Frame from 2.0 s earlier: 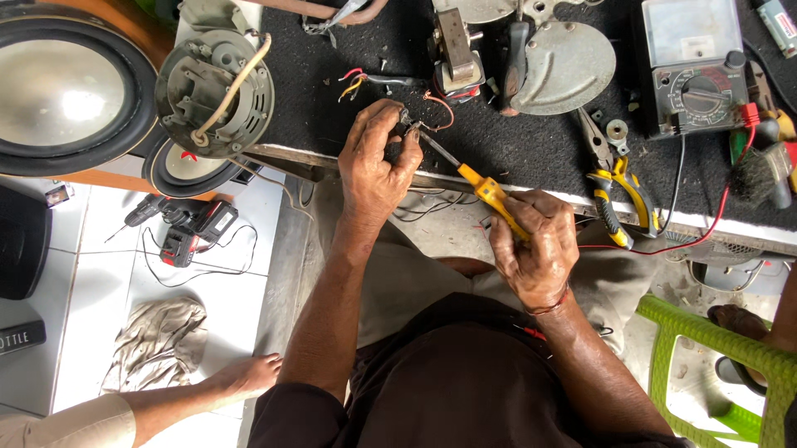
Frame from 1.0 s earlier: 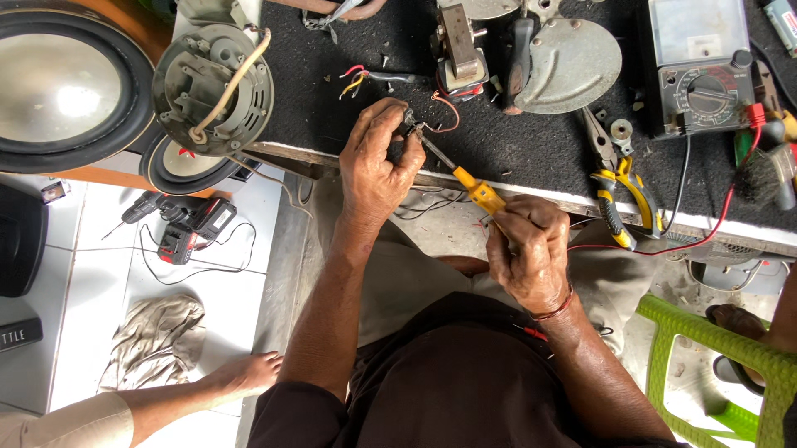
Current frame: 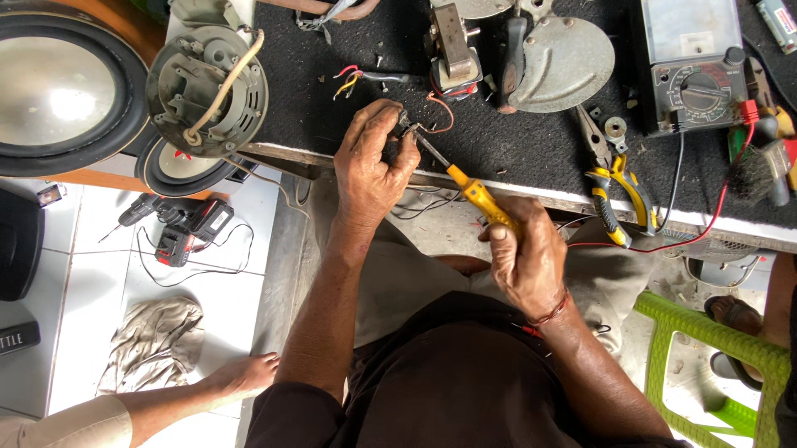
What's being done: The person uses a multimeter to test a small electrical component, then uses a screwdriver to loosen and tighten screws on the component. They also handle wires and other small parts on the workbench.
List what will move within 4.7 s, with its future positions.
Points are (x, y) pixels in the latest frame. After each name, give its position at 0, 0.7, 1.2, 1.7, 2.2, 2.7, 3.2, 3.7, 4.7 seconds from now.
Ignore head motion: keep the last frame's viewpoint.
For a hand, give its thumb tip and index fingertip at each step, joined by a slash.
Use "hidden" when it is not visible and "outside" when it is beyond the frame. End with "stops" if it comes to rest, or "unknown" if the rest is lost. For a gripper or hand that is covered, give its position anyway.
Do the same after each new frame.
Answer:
yellow-handled screwdriver: (473, 190) (472, 194) (470, 194) (469, 193) (468, 195) (465, 196) (466, 199) (463, 202) (459, 200)
right hand: (502, 229)/(501, 201) (477, 218)/(487, 190) (470, 209)/(479, 182) (467, 203)/(478, 176) (462, 206)/(470, 179) (455, 209)/(468, 184) (452, 213)/(465, 182) (447, 218)/(463, 182) (455, 205)/(457, 185)

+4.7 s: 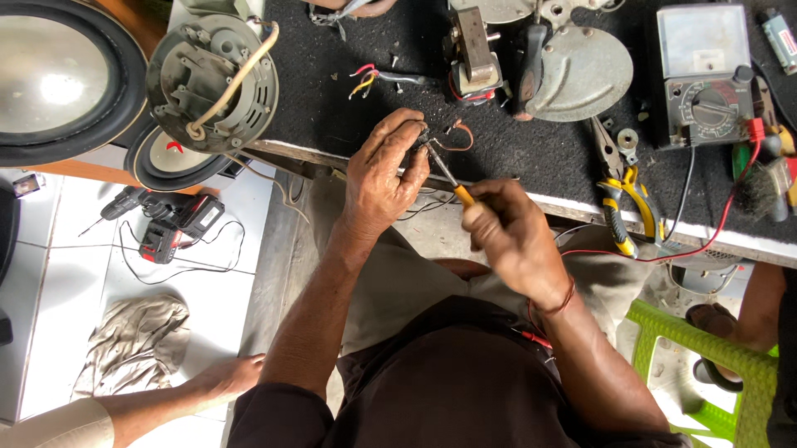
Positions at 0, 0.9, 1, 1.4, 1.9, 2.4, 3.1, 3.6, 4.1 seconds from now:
yellow-handled screwdriver: (471, 205) (467, 204) (468, 206) (533, 176) (544, 151) (532, 149) (540, 155) stops
small black switch component with reddish wire: (420, 137) (418, 135) (420, 135) (406, 129) (392, 167) (394, 170) (399, 180) (405, 198) (385, 198)
left hand: (424, 143)/(425, 123) (421, 141)/(422, 121) (421, 141)/(423, 122) (410, 134)/(404, 114) (383, 165)/(371, 142) (385, 173)/(381, 151) (400, 188)/(381, 169) (416, 213)/(408, 194) (385, 212)/(381, 187)
right hand: (468, 210)/(469, 190) (470, 209)/(462, 193) (470, 210)/(459, 196) (520, 185)/(524, 159) (525, 153)/(524, 146) (492, 145)/(487, 142) (469, 128)/(469, 127) (466, 134)/(467, 126) (467, 134)/(467, 128)

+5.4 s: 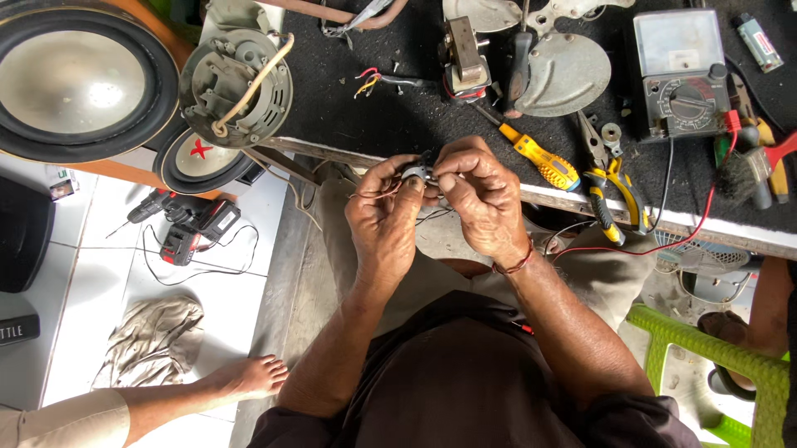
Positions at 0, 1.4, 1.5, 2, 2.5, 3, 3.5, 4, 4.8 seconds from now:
small black switch component with reddish wire: (418, 175) (434, 192) (439, 194) (452, 204) (453, 207) (446, 205) (453, 208) (456, 209) (446, 201)
left hand: (420, 179)/(415, 159) (438, 196)/(431, 179) (441, 199)/(437, 180) (447, 214)/(449, 199) (447, 218)/(449, 204) (445, 209)/(443, 198) (451, 215)/(447, 202) (451, 222)/(452, 205) (444, 208)/(441, 190)
right hand: (445, 176)/(438, 170) (457, 193)/(454, 190) (465, 191)/(462, 189) (476, 200)/(472, 204) (476, 206)/(472, 213) (460, 211)/(463, 209) (470, 212)/(470, 211) (476, 210)/(471, 214) (464, 202)/(467, 198)

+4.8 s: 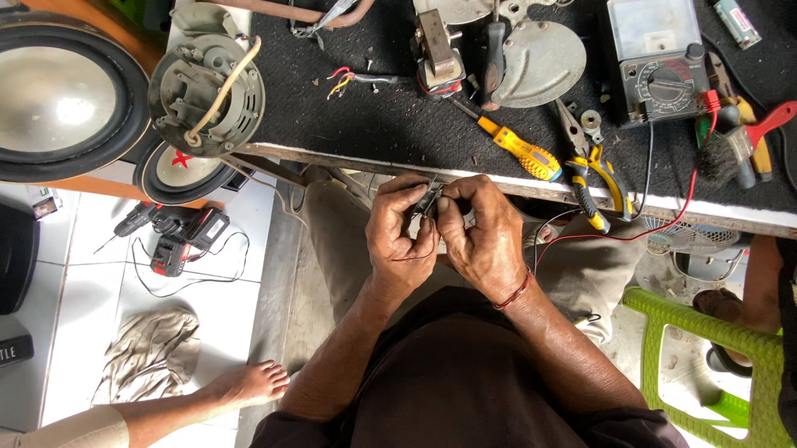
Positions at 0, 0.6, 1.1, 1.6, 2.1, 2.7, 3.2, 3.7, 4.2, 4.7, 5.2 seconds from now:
yellow-handled screwdriver: (506, 138) (506, 138) (510, 186) (461, 206) (456, 201) (457, 206) (490, 195) (480, 198) (470, 200) stops
small black switch component with reddish wire: (427, 199) (401, 177) (378, 159) (375, 163) (376, 163) (381, 166) (409, 137) (405, 137) stops
left hand: (426, 206)/(421, 189) (412, 183)/(399, 169) (386, 163)/(375, 151) (381, 163)/(377, 158) (381, 164)/(376, 157) (387, 167)/(379, 158) (418, 140)/(410, 129) (409, 143)/(402, 133) stops
right hand: (445, 199)/(448, 194) (509, 168)/(539, 136) (531, 216)/(549, 193) (479, 232)/(491, 212) (473, 226)/(484, 207) (472, 236)/(476, 220) (505, 237)/(530, 203) (493, 246)/(520, 218) (476, 248)/(502, 221) (508, 241)/(514, 208) (479, 249)/(499, 229)

